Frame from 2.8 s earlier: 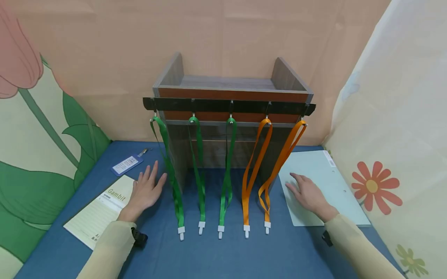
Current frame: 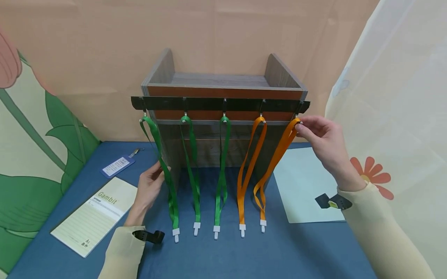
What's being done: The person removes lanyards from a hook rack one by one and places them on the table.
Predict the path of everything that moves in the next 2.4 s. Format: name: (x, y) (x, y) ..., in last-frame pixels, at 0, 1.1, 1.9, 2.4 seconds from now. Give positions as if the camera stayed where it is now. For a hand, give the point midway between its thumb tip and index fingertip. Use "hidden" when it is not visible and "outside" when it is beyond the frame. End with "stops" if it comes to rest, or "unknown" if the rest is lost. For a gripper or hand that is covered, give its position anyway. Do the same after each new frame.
orange lanyard: (270, 170) (290, 166) (312, 142) (320, 126)
right hand: (294, 124) (315, 113) (341, 87) (347, 70)

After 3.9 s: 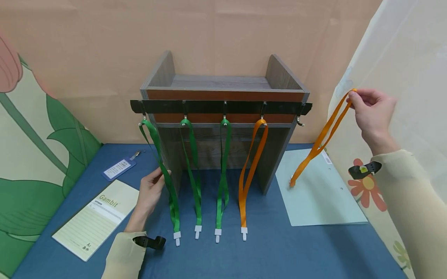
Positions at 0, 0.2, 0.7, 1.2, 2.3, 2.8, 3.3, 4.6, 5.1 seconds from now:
orange lanyard: (319, 144) (311, 153) (309, 162) (299, 170) (294, 178) (294, 178) (299, 181) stops
right hand: (347, 93) (338, 103) (323, 120) (308, 140) (297, 174) (295, 177) (298, 170) (272, 144) (263, 134)

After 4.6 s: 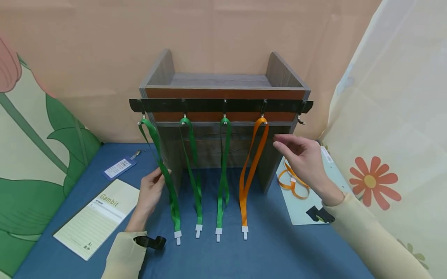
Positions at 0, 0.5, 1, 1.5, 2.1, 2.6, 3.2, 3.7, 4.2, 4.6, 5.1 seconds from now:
orange lanyard: (248, 177) (248, 177) (249, 177) (251, 176) (271, 175) (279, 173) (311, 152) (327, 150) (339, 148) (347, 156) (347, 173)
right hand: (272, 143) (264, 133) (262, 129) (269, 126) (288, 119) (304, 113) (338, 95) (363, 87) (383, 85) (390, 100) (380, 123)

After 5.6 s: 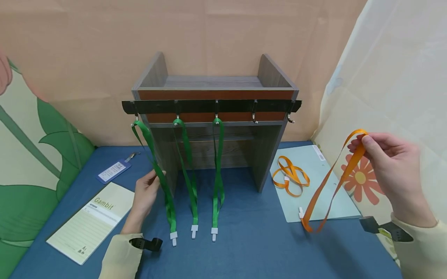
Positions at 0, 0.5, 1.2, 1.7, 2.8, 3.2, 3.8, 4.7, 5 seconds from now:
orange lanyard: (331, 188) (322, 201) (313, 210) (313, 216) (309, 226) (310, 227) (298, 230) stops
right hand: (358, 139) (342, 153) (329, 172) (314, 186) (297, 208) (300, 208) (300, 205) (263, 171) (243, 159)

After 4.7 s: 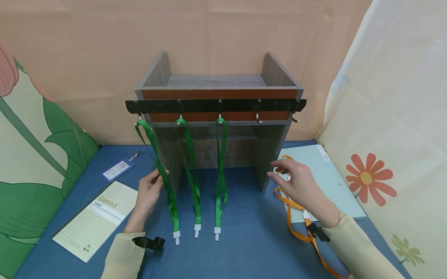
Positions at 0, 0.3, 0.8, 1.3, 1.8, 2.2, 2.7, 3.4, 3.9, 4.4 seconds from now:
green lanyard: (221, 179) (221, 179) (221, 179) (221, 179) (225, 180) (231, 174) (252, 165) (281, 163) (292, 171) (292, 184)
right hand: (267, 171) (246, 159) (223, 137) (217, 128) (219, 131) (237, 120) (260, 106) (294, 108) (308, 123) (307, 135)

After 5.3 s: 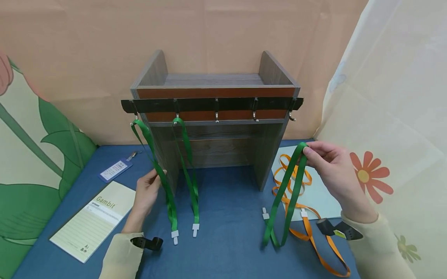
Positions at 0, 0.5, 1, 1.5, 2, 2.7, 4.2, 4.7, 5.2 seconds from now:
green lanyard: (286, 198) (280, 206) (275, 215) (272, 222) (271, 227) (270, 231) stops
right hand: (299, 150) (295, 159) (288, 172) (281, 185) (270, 199) (263, 216) (261, 229) (258, 213) (232, 182)

